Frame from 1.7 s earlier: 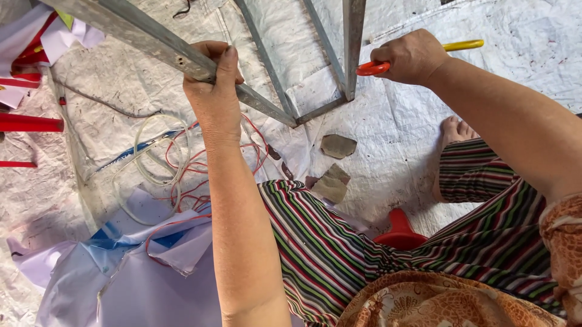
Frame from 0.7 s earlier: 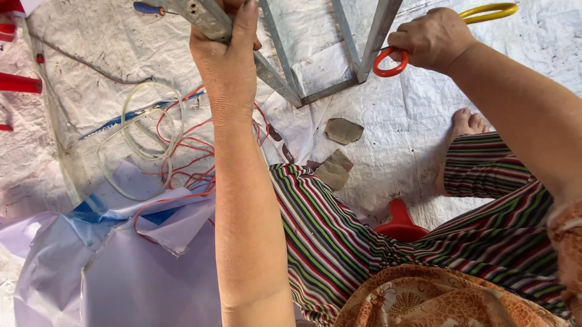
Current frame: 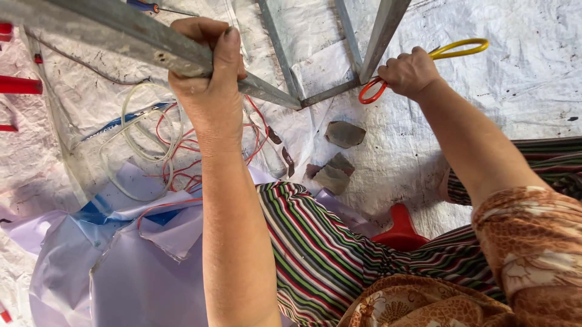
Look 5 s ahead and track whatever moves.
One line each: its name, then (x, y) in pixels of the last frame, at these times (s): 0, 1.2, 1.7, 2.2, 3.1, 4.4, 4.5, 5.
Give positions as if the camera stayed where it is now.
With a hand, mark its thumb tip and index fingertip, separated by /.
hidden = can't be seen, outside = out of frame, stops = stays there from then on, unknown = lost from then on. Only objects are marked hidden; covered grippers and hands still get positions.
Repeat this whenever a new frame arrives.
scissors with red and yellow handles: (414, 69) (416, 68) (410, 68) (399, 69) outside (447, 65) (446, 56) (433, 65)
grey metal tube frame: (281, 55) outside (278, 11) (282, 45) (267, 57) (280, 8) (280, 9) (279, 24)
left hand: (232, 30)/(221, 33) (281, 76)/(274, 82) (273, 76)/(266, 83) (266, 82)/(259, 82) (248, 58)/(250, 77) (276, 56)/(267, 73) stops
right hand: (386, 79)/(392, 76) (375, 45)/(382, 63) (375, 47)/(380, 68) (356, 52)/(367, 60) outside (396, 51)/(401, 48) (393, 46)/(401, 43) (389, 56)/(394, 52)

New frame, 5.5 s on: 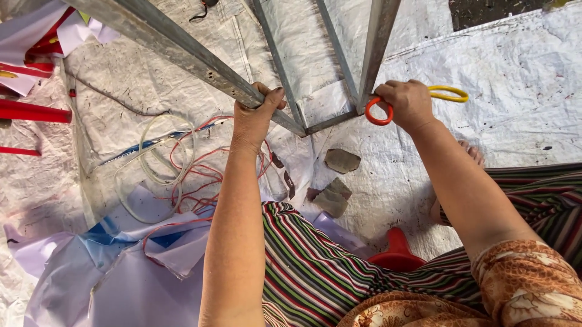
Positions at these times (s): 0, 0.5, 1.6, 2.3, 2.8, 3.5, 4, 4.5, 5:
scissors with red and yellow handles: (409, 101) (406, 101) (412, 98) (417, 94) (419, 91) (416, 93) (415, 93) (413, 93) (410, 95)
right hand: (375, 100)/(381, 97) (374, 95)/(379, 93) (378, 79)/(385, 83) (377, 82)/(387, 80) (379, 76)/(388, 79) (373, 82)/(384, 82) (373, 87)/(384, 85) stops

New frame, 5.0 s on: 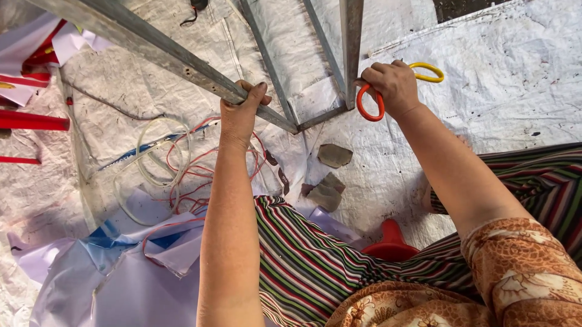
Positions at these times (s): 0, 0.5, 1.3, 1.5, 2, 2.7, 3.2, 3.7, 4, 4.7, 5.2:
scissors with red and yellow handles: (396, 87) (395, 95) stops
right hand: (357, 83)/(368, 81) (359, 93)/(369, 89) (352, 93)/(364, 90) (353, 94)/(363, 89) (357, 94)/(366, 92) (357, 85)/(365, 84) (355, 88)/(364, 89) (361, 94)/(368, 93) (356, 87)/(365, 86) (357, 85)/(367, 85) (358, 93)/(367, 92)

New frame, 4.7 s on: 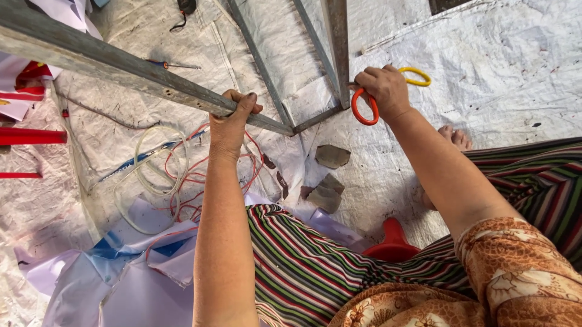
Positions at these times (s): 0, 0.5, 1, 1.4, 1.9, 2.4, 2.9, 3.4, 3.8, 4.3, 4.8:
scissors with red and yellow handles: (387, 92) (386, 94) (388, 90) (390, 95) (384, 92) (390, 86) (386, 87) (384, 87) (383, 89) (392, 141) (363, 164)
grey metal tube frame: (264, 72) (261, 68) (264, 72) (263, 71) (263, 75) (263, 72) (263, 73) (264, 75) (263, 75) (239, 35) (258, 38)
left hand: (255, 93)/(251, 106) (255, 94)/(250, 106) (254, 94)/(250, 105) (255, 93)/(250, 105) (257, 94)/(251, 105) (255, 93)/(250, 105) (253, 95)/(247, 106) (251, 96)/(246, 105) (253, 97)/(247, 105) (266, 103)/(257, 102) (320, 163)/(302, 159)
right hand: (350, 86)/(361, 85) (352, 93)/(361, 91) (349, 90)/(359, 86) (356, 87)/(364, 87) (346, 83)/(357, 83) (349, 83)/(363, 81) (344, 85)/(361, 84) (341, 87)/(360, 84) (342, 89)/(360, 85) (366, 135)/(368, 132) (347, 136)/(346, 142)

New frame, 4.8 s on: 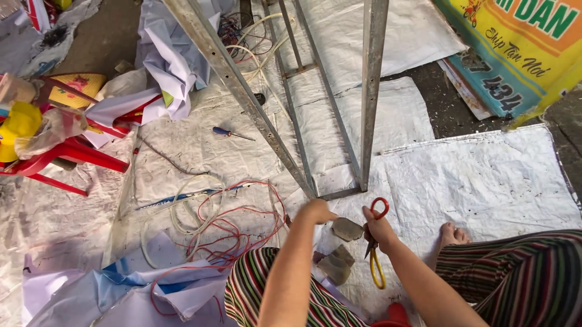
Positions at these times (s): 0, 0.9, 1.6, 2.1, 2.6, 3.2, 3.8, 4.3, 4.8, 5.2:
scissors with red and yellow handles: (375, 236) (363, 228) (336, 201) (339, 187) (338, 189) (336, 191) (339, 196) (379, 220) (397, 239) (391, 239)
left hand: (339, 221)/(323, 217) (367, 223)/(363, 214) (355, 194)/(348, 192) (358, 182)/(350, 182) (357, 183)/(347, 185) (356, 184)/(346, 185) (358, 193)/(353, 201) (387, 209)/(379, 207) (356, 216)/(351, 211) (347, 217)/(342, 213)
right hand: (363, 208)/(362, 215) (352, 198)/(357, 211) (383, 197)/(377, 205) (387, 206)/(384, 213) (386, 210)/(385, 216) (388, 210)/(388, 215) (371, 208)/(375, 200) (363, 215)/(366, 211) (387, 222)/(385, 232) (377, 230)/(381, 237)

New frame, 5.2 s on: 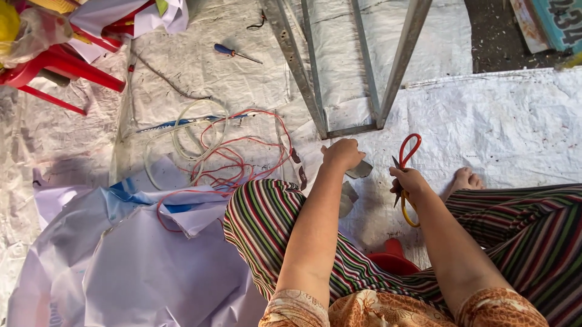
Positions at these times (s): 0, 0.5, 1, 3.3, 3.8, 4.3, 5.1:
scissors with red and yellow handles: (403, 179) (461, 47) outside hidden hidden outside outside
grey metal tube frame: (338, 68) (338, 68) (318, 43) outside outside (311, 12) outside
left hand: (361, 152)/(355, 147) (258, 68)/(251, 60) (299, 80)/(309, 85) outside outside outside outside
right hand: (390, 169)/(392, 177) (455, 11)/(452, 20) outside unknown

